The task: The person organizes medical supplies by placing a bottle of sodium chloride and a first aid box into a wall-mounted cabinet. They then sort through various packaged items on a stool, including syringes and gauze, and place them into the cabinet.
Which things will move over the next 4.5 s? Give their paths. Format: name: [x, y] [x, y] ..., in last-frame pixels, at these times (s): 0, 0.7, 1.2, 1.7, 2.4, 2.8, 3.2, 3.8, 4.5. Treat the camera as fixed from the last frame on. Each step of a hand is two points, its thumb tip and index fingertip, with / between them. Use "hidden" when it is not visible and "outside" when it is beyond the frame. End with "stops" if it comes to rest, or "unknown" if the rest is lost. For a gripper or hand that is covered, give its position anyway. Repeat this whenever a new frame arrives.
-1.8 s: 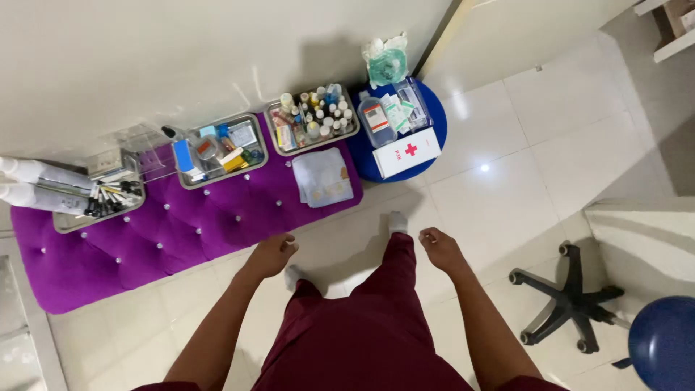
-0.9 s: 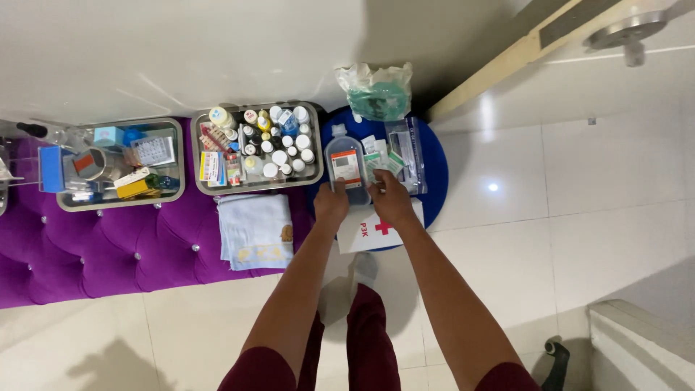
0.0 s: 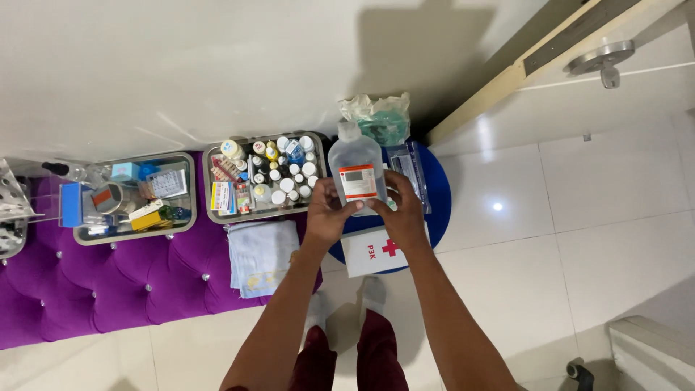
clear sodium chloride bottle with orange label: [357, 174] [330, 196] [336, 271] hidden hidden hidden hidden hidden hidden
white P3K first aid box with red cross: [386, 250] [388, 241] [416, 248] outside outside hidden hidden hidden hidden
left hand: [360, 203]/[341, 181] [347, 216]/[339, 190] [326, 252]/[335, 222] outside/[384, 341] unknown
right hand: [367, 203]/[382, 173] [397, 277]/[378, 225] [419, 248]/[389, 225] outside outside outside outside unknown

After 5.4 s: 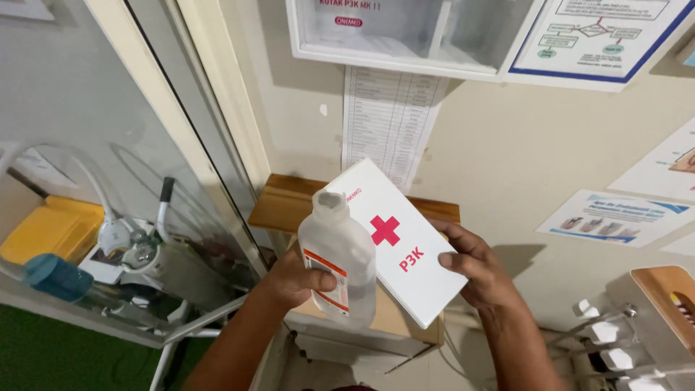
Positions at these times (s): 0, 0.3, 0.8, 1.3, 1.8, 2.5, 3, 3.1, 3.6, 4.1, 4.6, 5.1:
clear sodium chloride bottle with orange label: [338, 263] [339, 243] [327, 202] [309, 158] [291, 107] outside outside outside outside outside outside outside
white P3K first aid box with red cross: [391, 239] [380, 216] [356, 159] [332, 104] [317, 17] outside outside outside outside outside outside outside
left hand: [330, 282]/[347, 233] [333, 255]/[348, 219] [325, 212]/[331, 176] [309, 169]/[309, 120] [291, 115]/[286, 54] outside outside outside outside outside outside outside
right hand: [448, 261]/[425, 222] [427, 227]/[405, 201] [390, 170]/[387, 144] [362, 182]/[384, 94] [373, 91]/outside outside outside outside outside outside outside outside

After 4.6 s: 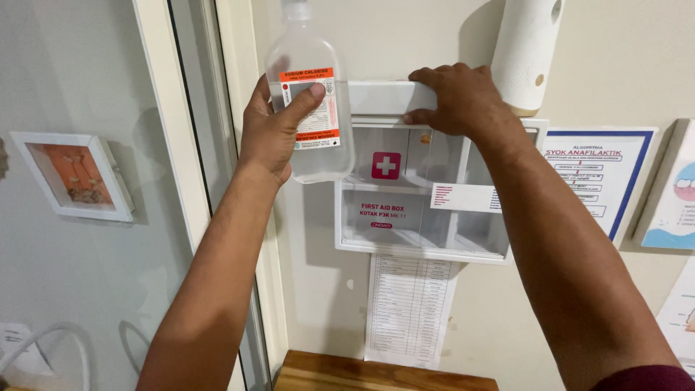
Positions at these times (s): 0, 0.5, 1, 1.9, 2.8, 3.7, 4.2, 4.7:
clear sodium chloride bottle with orange label: [309, 100] [338, 123] [439, 179] [465, 205] [444, 216] [415, 206] [413, 204] [403, 202]
white P3K first aid box with red cross: [375, 98] [347, 131] stops
clear sliding cabinet door with white label: [467, 192] [467, 192] [467, 192] [373, 194] [344, 199] [329, 209] stops
left hand: [321, 91]/[292, 63] [347, 114]/[323, 84] [448, 177]/[438, 146] [399, 256]/[402, 218] [407, 254]/[391, 218] [406, 250]/[389, 203] [398, 245]/[387, 206] [401, 246]/[403, 215]
right hand: [407, 124]/[415, 80] [396, 111]/[409, 90] [441, 211]/[446, 176] [464, 224]/[466, 202] [445, 234]/[448, 210] [422, 239]/[442, 172] [409, 244]/[435, 175] [410, 231]/[423, 183]

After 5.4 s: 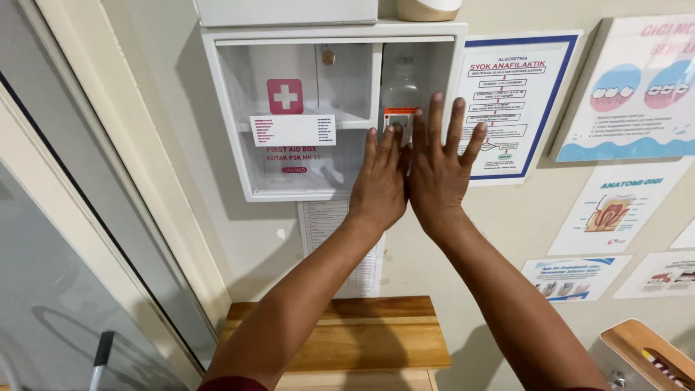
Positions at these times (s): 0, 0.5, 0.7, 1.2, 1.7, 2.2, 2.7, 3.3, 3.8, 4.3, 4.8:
clear sodium chloride bottle with orange label: [402, 113] [409, 116] [408, 133] [408, 133] [408, 133] hidden hidden hidden hidden hidden hidden
left hand: [406, 179]/[404, 141] [400, 166]/[397, 155] [398, 165]/[396, 154] [397, 210]/[409, 178] outside outside unknown
right hand: [412, 144]/[424, 106] [425, 150]/[428, 124] [424, 153]/[428, 122] [424, 203]/[429, 167] outside outside unknown

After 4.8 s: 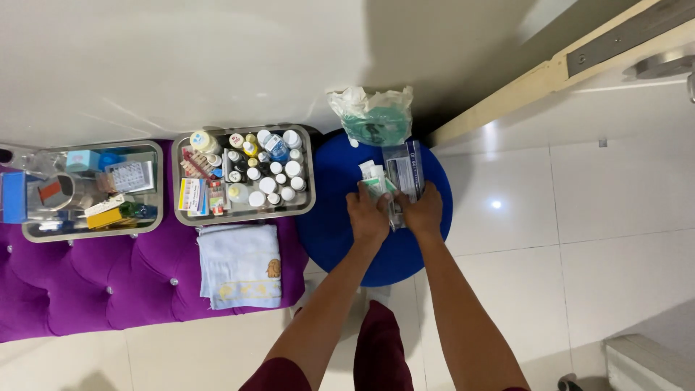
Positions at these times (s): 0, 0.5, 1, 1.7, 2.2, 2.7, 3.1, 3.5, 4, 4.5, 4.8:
clear infusion set packet with blue stripe: [404, 172] [412, 185] [416, 188] [526, 227] hidden hidden hidden hidden hidden hidden hidden
bunch of small syringe packets and sachets: [378, 182] [382, 193] [379, 197] [465, 246] outside hidden hidden hidden hidden hidden hidden
left hand: [385, 195]/[358, 182] [378, 196]/[374, 190] [372, 197]/[375, 186] [451, 230]/[465, 201] outside unknown
right hand: [396, 192]/[422, 185] [393, 209]/[406, 199] [398, 212]/[413, 194] [472, 260]/[497, 221] outside unknown

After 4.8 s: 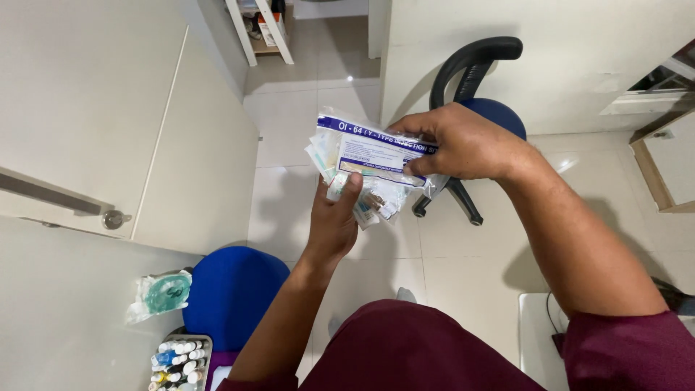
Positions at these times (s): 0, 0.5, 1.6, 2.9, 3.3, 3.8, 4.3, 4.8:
clear infusion set packet with blue stripe: [378, 150] [430, 142] outside outside outside outside outside outside
bunch of small syringe packets and sachets: [353, 190] [391, 174] outside outside outside outside outside outside
left hand: [353, 174]/[356, 153] [404, 162]/[407, 146] outside outside outside outside outside outside
right hand: [407, 170]/[392, 137] [458, 170]/[439, 124] outside outside outside outside outside outside

